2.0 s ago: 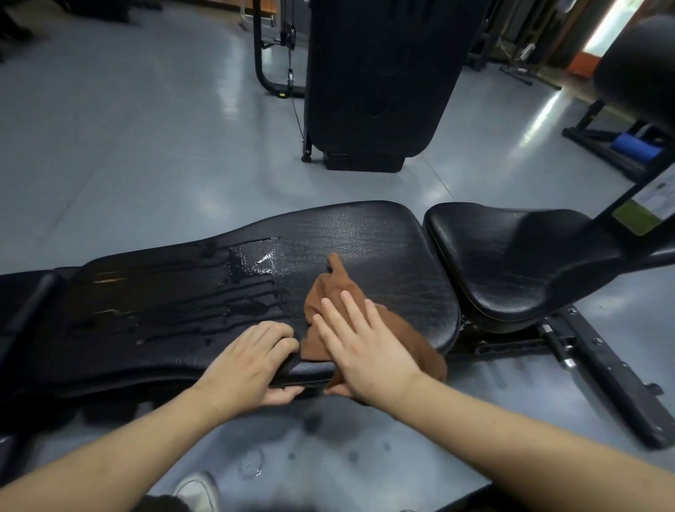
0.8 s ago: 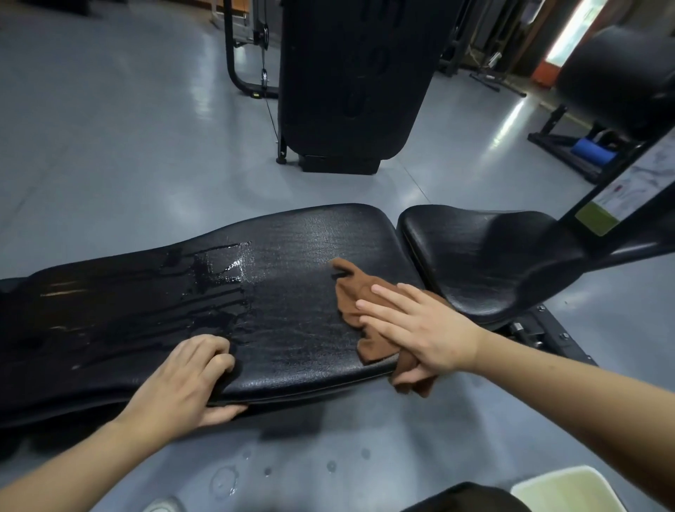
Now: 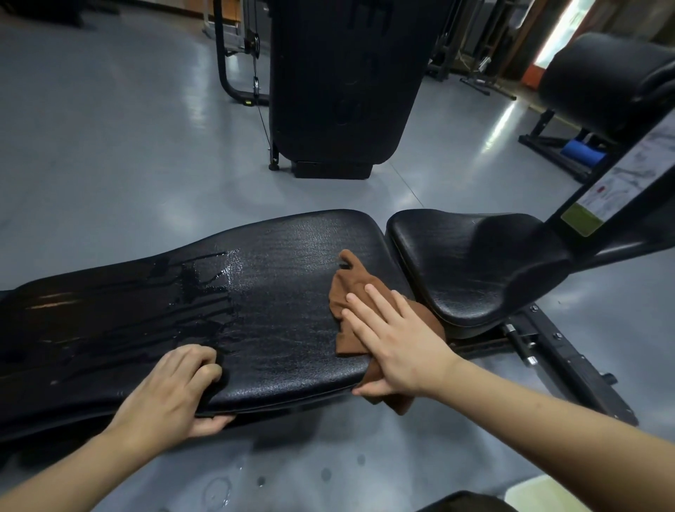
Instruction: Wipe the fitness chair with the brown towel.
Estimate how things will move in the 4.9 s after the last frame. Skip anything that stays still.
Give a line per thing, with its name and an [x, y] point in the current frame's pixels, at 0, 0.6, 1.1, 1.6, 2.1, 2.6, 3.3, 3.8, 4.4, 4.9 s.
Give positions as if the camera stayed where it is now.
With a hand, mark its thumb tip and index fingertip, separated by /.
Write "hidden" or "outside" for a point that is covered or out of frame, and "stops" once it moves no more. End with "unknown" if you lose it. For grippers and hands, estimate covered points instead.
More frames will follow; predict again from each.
brown towel: [374, 322] [280, 343] [360, 329] [389, 338] [386, 336] [377, 292] [375, 276] [387, 316] [384, 313] [356, 259]
left hand: [232, 411]/[214, 371] [232, 410]/[213, 369] [233, 411]/[214, 371] [236, 406]/[215, 370] [232, 412]/[216, 371] [233, 413]/[215, 371] [234, 419]/[217, 372] [233, 416]/[216, 370] [234, 417]/[218, 373] [225, 384]/[217, 376]
right hand: [355, 394]/[354, 314] [249, 414]/[243, 332] [325, 373]/[334, 308] [345, 310]/[391, 268] [341, 308]/[388, 267] [328, 263]/[370, 232] [338, 235]/[371, 224] [349, 274]/[384, 257] [343, 266]/[381, 251] [314, 220]/[338, 210]

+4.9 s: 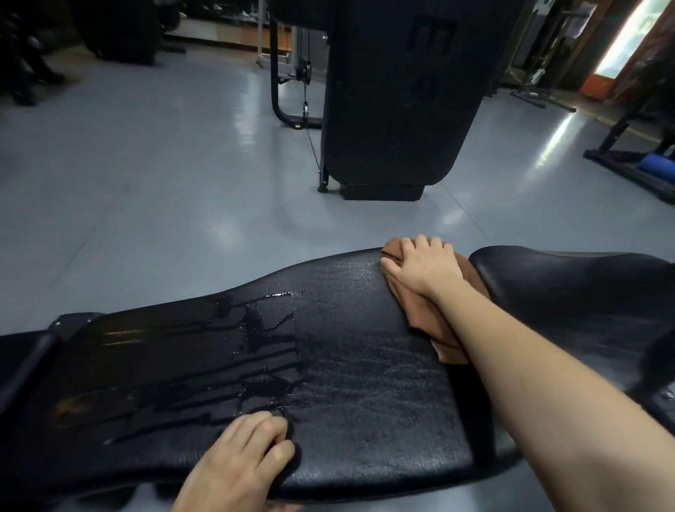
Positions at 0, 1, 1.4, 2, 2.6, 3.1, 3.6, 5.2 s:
brown towel: [430, 303] [310, 303] [420, 284] [378, 282] [305, 299] [402, 285] [372, 286] hidden
left hand: [293, 461]/[285, 451] [285, 453]/[285, 446] [283, 447]/[285, 446] stops
right hand: [383, 258]/[407, 246] [265, 281]/[286, 269] [379, 241]/[407, 248] [326, 254]/[351, 252] [253, 287]/[284, 276] [349, 254]/[372, 249] [317, 259]/[345, 256] unknown

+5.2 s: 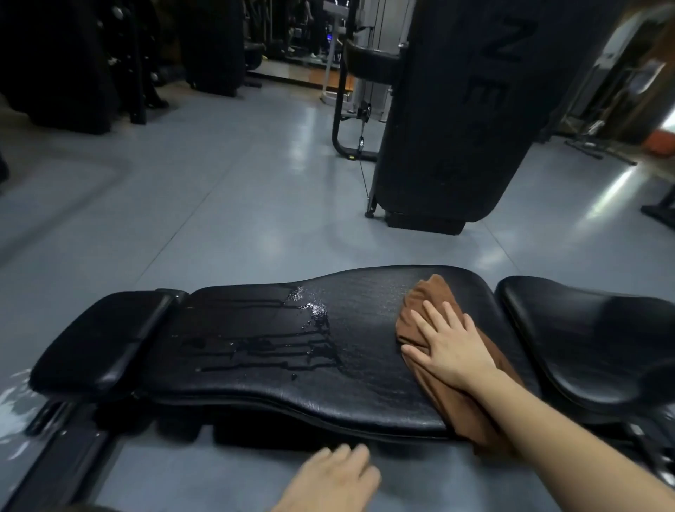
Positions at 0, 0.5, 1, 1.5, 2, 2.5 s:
brown towel: hidden hidden hidden hidden [351, 329] [286, 331]

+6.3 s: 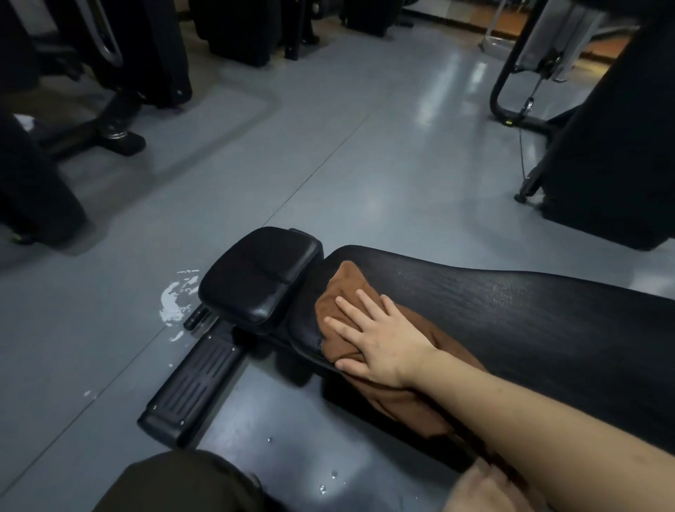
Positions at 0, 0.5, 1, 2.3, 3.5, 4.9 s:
brown towel: hidden hidden hidden [555, 457] [321, 322] [459, 404]

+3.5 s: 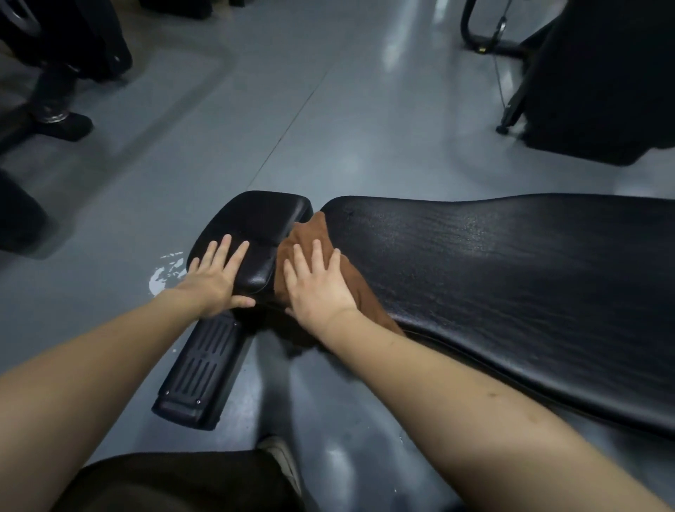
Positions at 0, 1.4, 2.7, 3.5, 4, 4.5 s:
brown towel: [325, 280] [479, 335] [357, 241] [586, 258] [639, 257] [425, 241]
right hand: [284, 298]/[287, 252] [443, 363]/[426, 304] [308, 218]/[321, 211] [539, 206]/[547, 194] [585, 194]/[600, 198] [382, 193]/[394, 199]

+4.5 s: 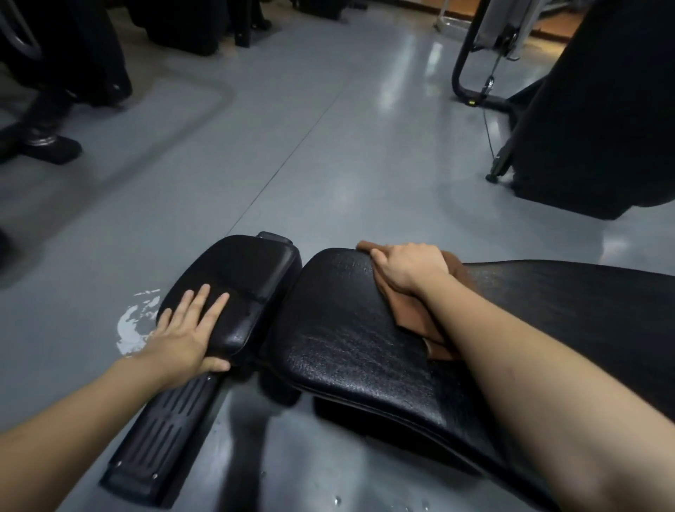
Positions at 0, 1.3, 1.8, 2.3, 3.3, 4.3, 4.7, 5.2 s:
brown towel: [417, 301] [333, 356] [342, 306] [422, 317] [423, 346] [266, 309] [247, 280] [215, 325]
left hand: [230, 365]/[215, 290] [230, 364]/[221, 291] [229, 364]/[220, 291] [229, 364]/[220, 291] [230, 364]/[220, 292] [209, 352]/[213, 300] [184, 334]/[179, 297] [182, 339]/[162, 298]
right hand: [374, 248]/[386, 253] [302, 395]/[284, 334] [296, 267]/[306, 264] [385, 268]/[398, 256] [382, 316]/[378, 277] [214, 291]/[218, 270] [202, 263]/[205, 242] [164, 333]/[165, 300]

